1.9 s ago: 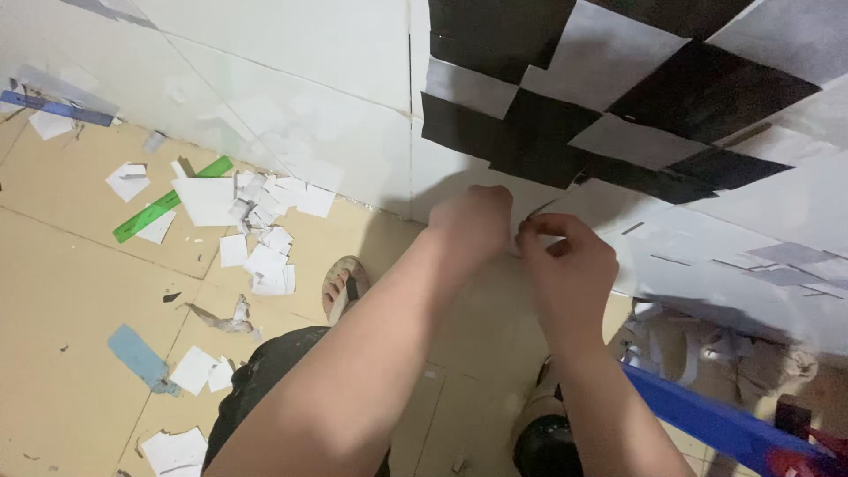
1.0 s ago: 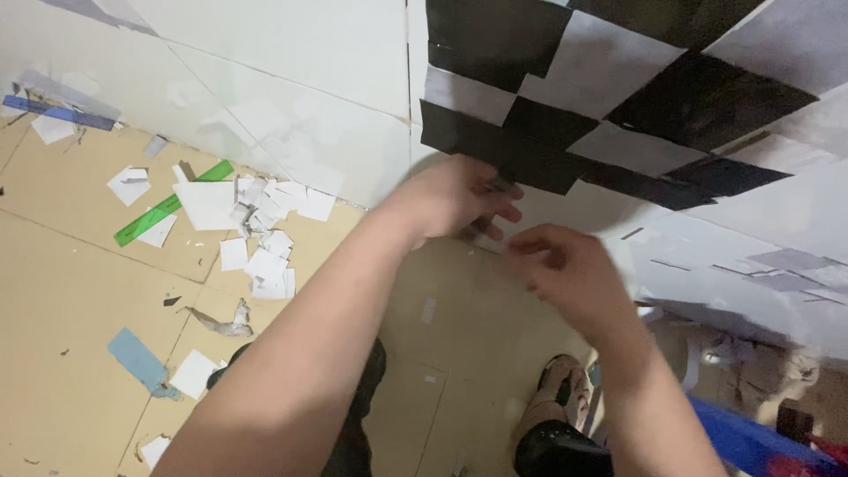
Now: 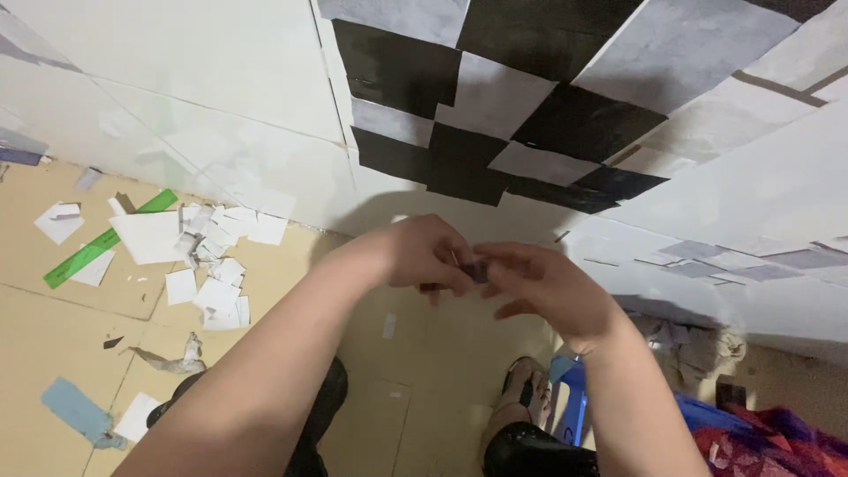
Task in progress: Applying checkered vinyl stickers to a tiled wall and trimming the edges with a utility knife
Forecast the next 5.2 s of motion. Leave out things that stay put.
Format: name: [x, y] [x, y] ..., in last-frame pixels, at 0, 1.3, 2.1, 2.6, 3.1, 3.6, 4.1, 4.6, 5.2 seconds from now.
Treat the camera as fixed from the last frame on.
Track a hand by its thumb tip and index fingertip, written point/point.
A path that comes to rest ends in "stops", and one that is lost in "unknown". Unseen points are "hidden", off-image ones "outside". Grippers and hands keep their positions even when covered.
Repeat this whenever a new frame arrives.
narrow black vinyl strip: [474, 270] [688, 222] [691, 219] [694, 219] [687, 221] stops
left hand: [463, 291]/[469, 284] [477, 293]/[461, 282] [481, 281]/[460, 282] [470, 289]/[443, 287] [456, 265]/[440, 208] [468, 270]/[440, 205] [463, 260]/[431, 200] [462, 259]/[433, 200] [469, 265]/[435, 201]
right hand: [489, 267]/[476, 255] [724, 234]/[720, 236] [739, 210]/[720, 239] [717, 213]/[703, 241] [508, 251]/[524, 238] [481, 229]/[498, 213] [488, 225]/[498, 207] [492, 225]/[498, 211] [487, 233]/[494, 212]

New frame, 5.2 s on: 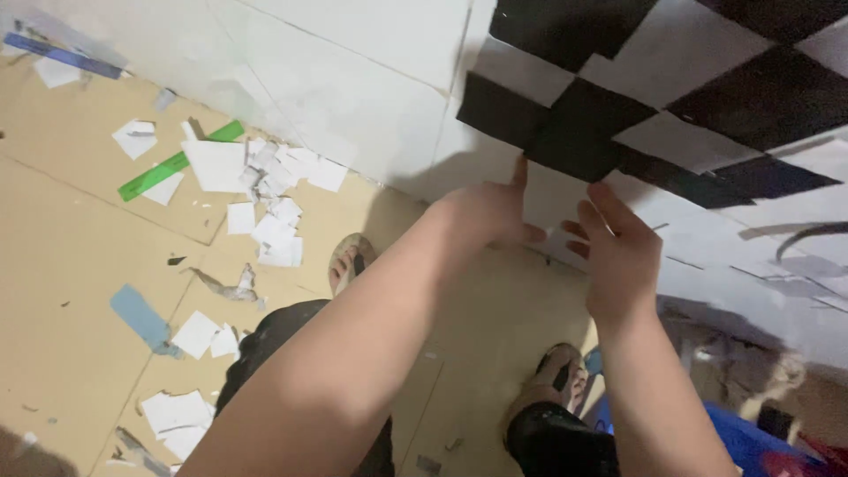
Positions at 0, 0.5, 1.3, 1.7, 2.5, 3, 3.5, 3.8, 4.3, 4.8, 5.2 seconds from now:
black vinyl offcut: [570, 158] [570, 158] [570, 158] [570, 158] [570, 158] [542, 146] [532, 146] [528, 151] [530, 182] [531, 214] [533, 241]
left hand: [551, 240]/[520, 166] [540, 230]/[513, 165] [547, 240]/[515, 167] [549, 230]/[521, 162] [503, 209]/[499, 192] [540, 187]/[518, 187] [534, 173]/[511, 191] [543, 171]/[510, 177] [538, 177]/[518, 156] [511, 156]/[504, 168] [471, 146]/[479, 143]
right hand: [586, 207]/[596, 186] [587, 199]/[598, 185] [589, 180]/[597, 179] [593, 187]/[594, 184] [561, 185]/[560, 183] [533, 204]/[532, 211] [513, 217]/[517, 231] [494, 227]/[512, 229] [486, 229]/[502, 240] [490, 261]/[477, 255] [570, 274]/[575, 285]

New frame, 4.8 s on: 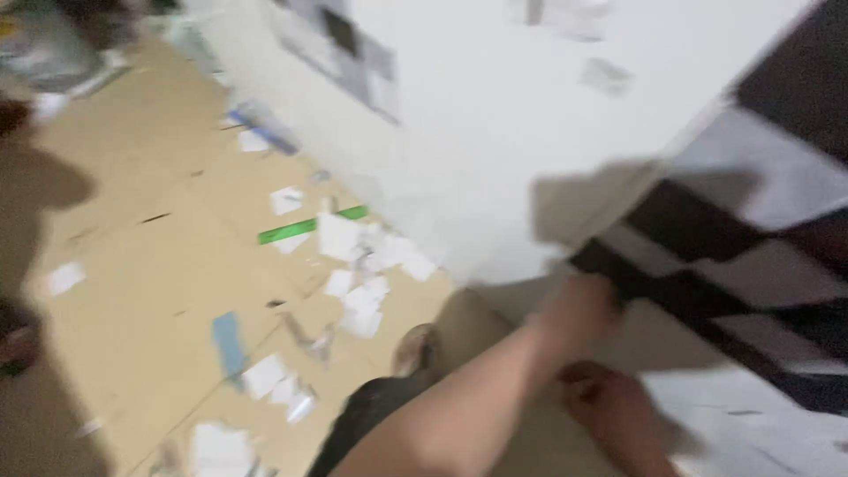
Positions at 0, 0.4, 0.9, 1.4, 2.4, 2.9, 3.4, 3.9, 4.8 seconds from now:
black vinyl offcut: [623, 364] [623, 390] [647, 418] [638, 417] [619, 420] [614, 418] [611, 424] [608, 422] [595, 426]
left hand: [612, 307]/[602, 315] [577, 289]/[581, 287] [576, 276]/[570, 268] [573, 279]/[564, 254] [569, 272]/[572, 260] [579, 274]/[565, 256] [590, 277]/[581, 268] [581, 277]/[572, 269] [578, 272]/[565, 257]
right hand: [573, 396]/[560, 386] [659, 436]/[664, 449] [680, 423]/[694, 441] [677, 424]/[687, 435] [654, 423]/[655, 426] [640, 417]/[651, 427] [641, 425]/[651, 429] [639, 421]/[646, 424] [620, 421]/[628, 427]

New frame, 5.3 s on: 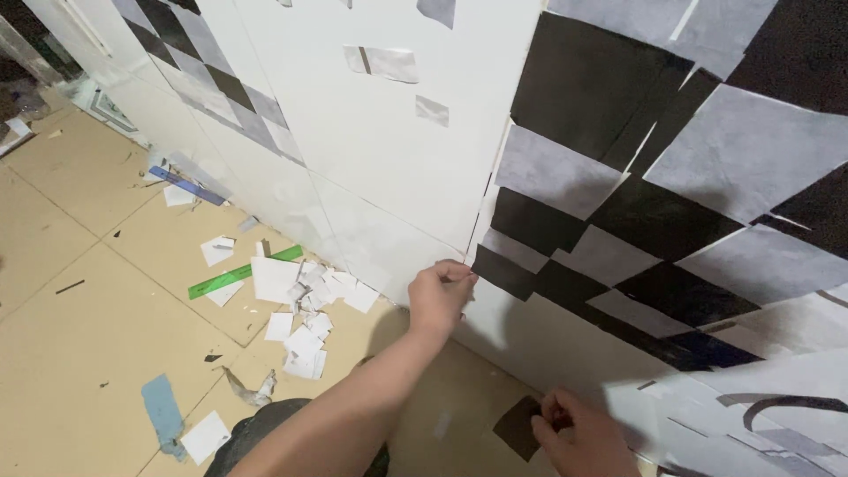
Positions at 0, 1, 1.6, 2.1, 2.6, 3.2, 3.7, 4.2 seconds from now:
black vinyl offcut: [519, 427] [516, 431] [522, 432] [519, 422] hidden hidden [513, 393] [515, 366]
left hand: [472, 278]/[474, 282] [479, 288]/[478, 291] [475, 285]/[470, 297] [464, 275]/[466, 281] [464, 294]/[476, 287] [458, 295]/[479, 286] [468, 281]/[464, 289] [466, 283]/[459, 298]
right hand: [537, 422]/[547, 421] [533, 425]/[541, 424] [535, 426]/[548, 432] [506, 391]/[520, 315] [510, 321]/[484, 264] [505, 322]/[481, 262] [517, 344]/[534, 325] [505, 308]/[506, 301]

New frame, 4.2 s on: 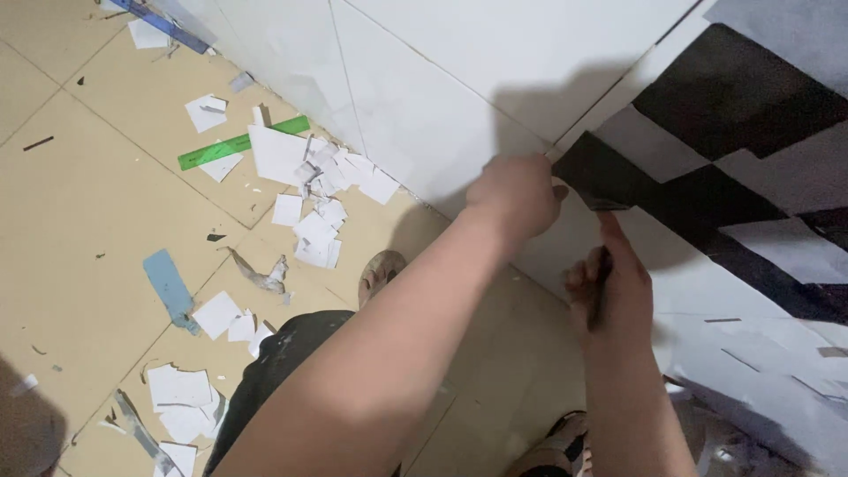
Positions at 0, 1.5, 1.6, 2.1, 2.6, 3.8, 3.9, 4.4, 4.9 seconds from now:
black vinyl offcut: [599, 291] hidden hidden outside outside outside outside outside outside
black vinyl offcut: [587, 184] hidden hidden hidden outside outside outside outside outside
left hand: [547, 183]/[533, 201] [600, 166]/[573, 169] [613, 170]/[572, 181] outside/[664, 453] outside outside outside outside outside
right hand: [601, 221]/[597, 212] [463, 267]/[479, 278] [452, 288]/[473, 298] outside outside outside outside outside outside

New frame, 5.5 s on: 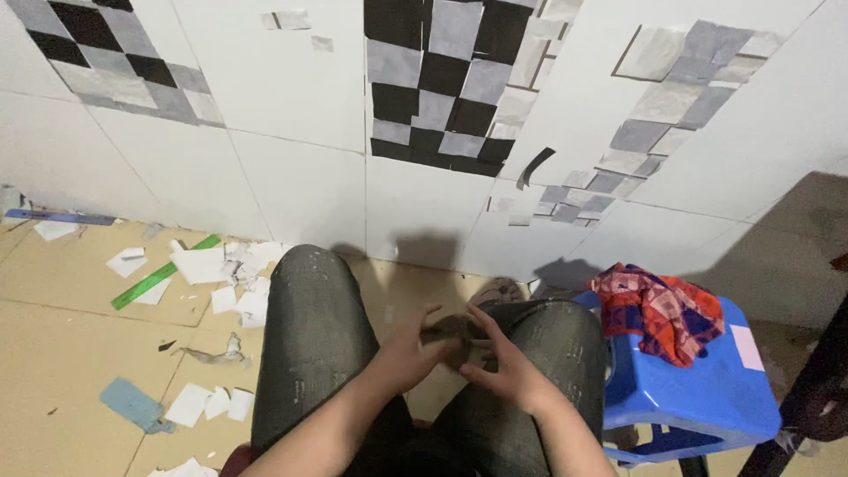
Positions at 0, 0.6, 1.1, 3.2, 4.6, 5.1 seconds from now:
black vinyl offcut: [454, 347] [472, 325] [472, 337] hidden hidden hidden
black vinyl offcut: [447, 327] [433, 338] [438, 287] hidden hidden hidden
left hand: [453, 345]/[445, 307] [435, 325]/[419, 277] [458, 356]/[413, 266] [444, 366]/[456, 319] unknown
right hand: [459, 369]/[467, 307] [493, 344]/[475, 301] [533, 326]/[488, 297] [469, 338]/[448, 334] [433, 468]/[440, 467] [429, 466]/[417, 434]

